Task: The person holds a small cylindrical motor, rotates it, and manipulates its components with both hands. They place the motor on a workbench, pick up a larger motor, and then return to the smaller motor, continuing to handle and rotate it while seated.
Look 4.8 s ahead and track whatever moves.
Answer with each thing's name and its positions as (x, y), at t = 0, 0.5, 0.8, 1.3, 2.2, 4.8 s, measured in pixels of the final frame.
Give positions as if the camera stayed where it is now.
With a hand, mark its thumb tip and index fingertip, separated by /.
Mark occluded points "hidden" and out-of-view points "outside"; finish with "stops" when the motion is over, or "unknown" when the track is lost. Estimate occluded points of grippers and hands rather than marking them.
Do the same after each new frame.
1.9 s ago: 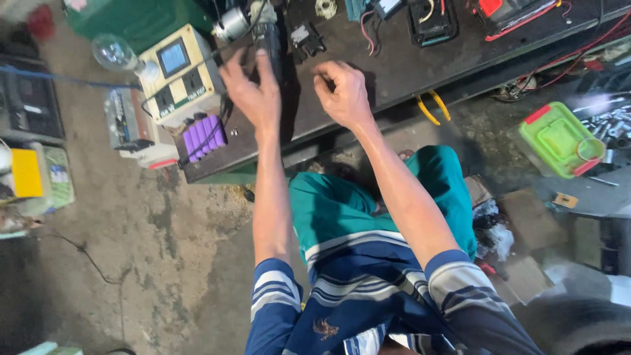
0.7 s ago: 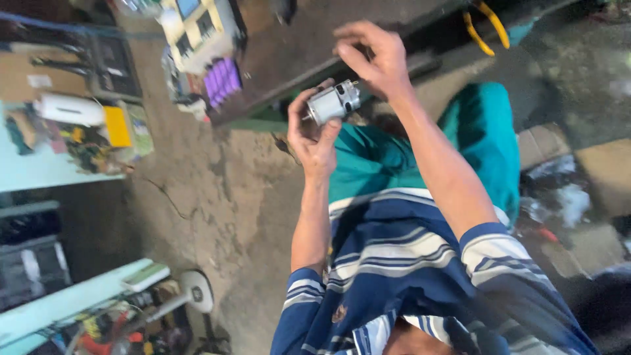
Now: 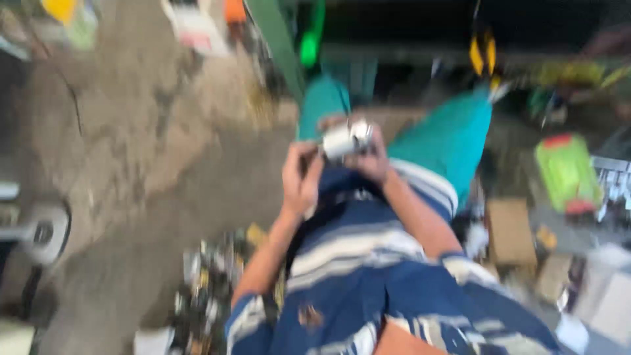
larger silver cylindrical motor: (346, 140) (301, 158) (300, 162) (304, 159) (268, 163) (240, 171)
left hand: (315, 157)/(315, 149) (282, 173)/(286, 170) (279, 172)/(296, 181) (277, 171)/(286, 170) (244, 191)/(256, 184) (231, 197)/(240, 201)
right hand: (335, 166)/(334, 126) (301, 189)/(294, 150) (292, 197)/(286, 154) (307, 192)/(293, 151) (284, 160)/(282, 149) (248, 175)/(240, 166)

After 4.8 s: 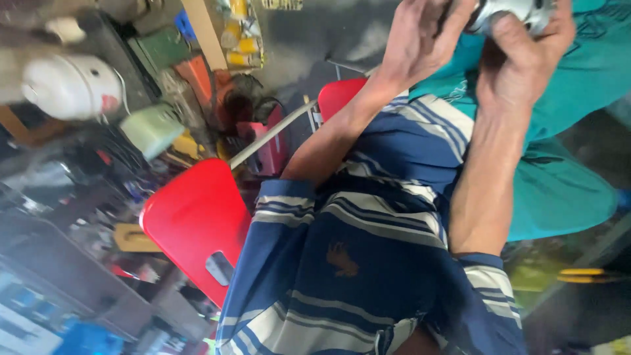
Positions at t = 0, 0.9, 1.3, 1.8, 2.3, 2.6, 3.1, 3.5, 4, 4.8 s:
larger silver cylindrical motor: (513, 14) outside outside outside outside outside outside outside outside outside
left hand: (455, 1)/(442, 19) outside outside outside outside outside outside outside/(378, 1) outside outside
right hand: (499, 19)/outside outside outside outside outside outside outside outside outside outside

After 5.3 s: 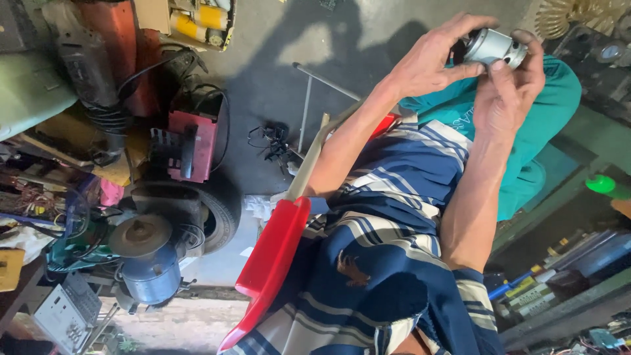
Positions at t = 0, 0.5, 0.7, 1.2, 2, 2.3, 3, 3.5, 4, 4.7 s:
larger silver cylindrical motor: (494, 49) (490, 51) (490, 51) (488, 49) (487, 53) (487, 53) (484, 55) (476, 56) (464, 19) (420, 21)
left hand: (486, 68)/(497, 23) (477, 70)/(493, 24) (467, 66)/(484, 32) (470, 58)/(489, 21) (479, 58)/(486, 29) (479, 59)/(486, 29) (474, 58)/(483, 30) (492, 53)/(484, 38) unknown
right hand: (499, 63)/(516, 36) (483, 69)/(514, 38) (479, 70)/(514, 40) (476, 66)/(510, 34) (477, 64)/(502, 40) (476, 65)/(502, 41) (472, 66)/(499, 41) (459, 66)/(473, 56) (435, 17)/(447, 18) (397, 27)/(412, 10)

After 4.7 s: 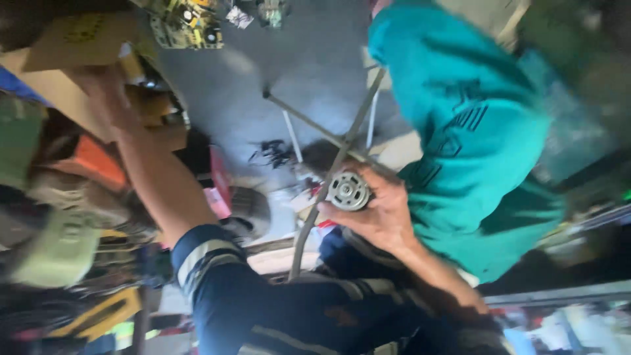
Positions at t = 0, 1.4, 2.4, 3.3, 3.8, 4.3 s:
larger silver cylindrical motor: (348, 190) (492, 291) (502, 346) (500, 345) (498, 339) (495, 336)
smaller silver cylindrical motor: hidden (480, 284) outside outside outside outside
left hand: (144, 70)/(123, 54) (462, 306)/(496, 264) outside/(510, 351) outside/(508, 349) outside outside
right hand: (323, 208)/(336, 179) (464, 307)/(497, 286) (493, 349)/(526, 346) (503, 349)/(523, 341) (504, 344)/(521, 333) (501, 341)/(517, 330)

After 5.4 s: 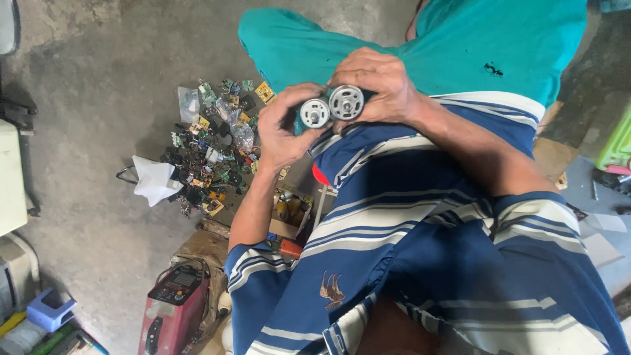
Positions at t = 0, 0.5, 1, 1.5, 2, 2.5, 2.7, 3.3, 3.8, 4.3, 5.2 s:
larger silver cylindrical motor: (346, 102) (338, 106) (333, 111) (336, 110) (337, 110) (338, 110) (337, 111) (339, 108) (340, 107) (339, 106) (345, 98)
smaller silver cylindrical motor: (314, 113) (286, 82) (290, 81) (294, 84) (295, 87) (297, 90) (288, 94) (283, 101) (287, 97) (288, 98) (296, 93)
left hand: (328, 123)/(317, 94) (286, 95)/(275, 57) (285, 91)/(279, 49) (294, 97)/(278, 56) (293, 92)/(287, 55) (302, 96)/(292, 64) (269, 84)/(286, 66) (268, 83)/(279, 79) (266, 80)/(284, 79) (265, 79)/(282, 74) (306, 100)/(294, 62)
right hand: (337, 131)/(333, 83) (324, 135)/(324, 91) (321, 133)/(318, 97) (324, 130)/(321, 96) (327, 131)/(319, 98) (327, 130)/(320, 98) (327, 131)/(316, 99) (327, 129)/(317, 96) (329, 128)/(318, 96) (327, 127)/(317, 94) (333, 122)/(324, 85)

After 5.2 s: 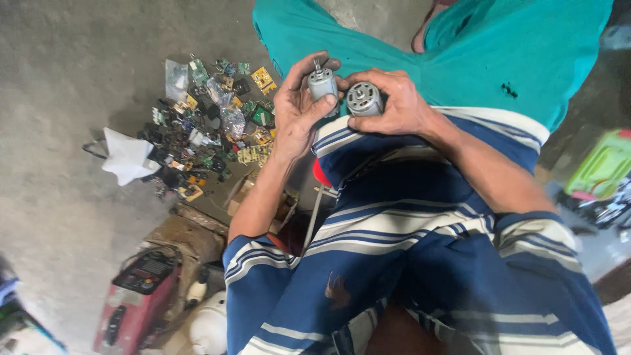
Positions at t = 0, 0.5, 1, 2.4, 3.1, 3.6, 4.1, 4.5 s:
larger silver cylindrical motor: (365, 100) (397, 48) (424, 6) outside outside outside outside (444, 3)
left hand: (333, 99)/(324, 56) (224, 172)/(211, 164) (292, 199)/(290, 197) (371, 0)/outside (446, 12)/outside outside outside (435, 18)/outside

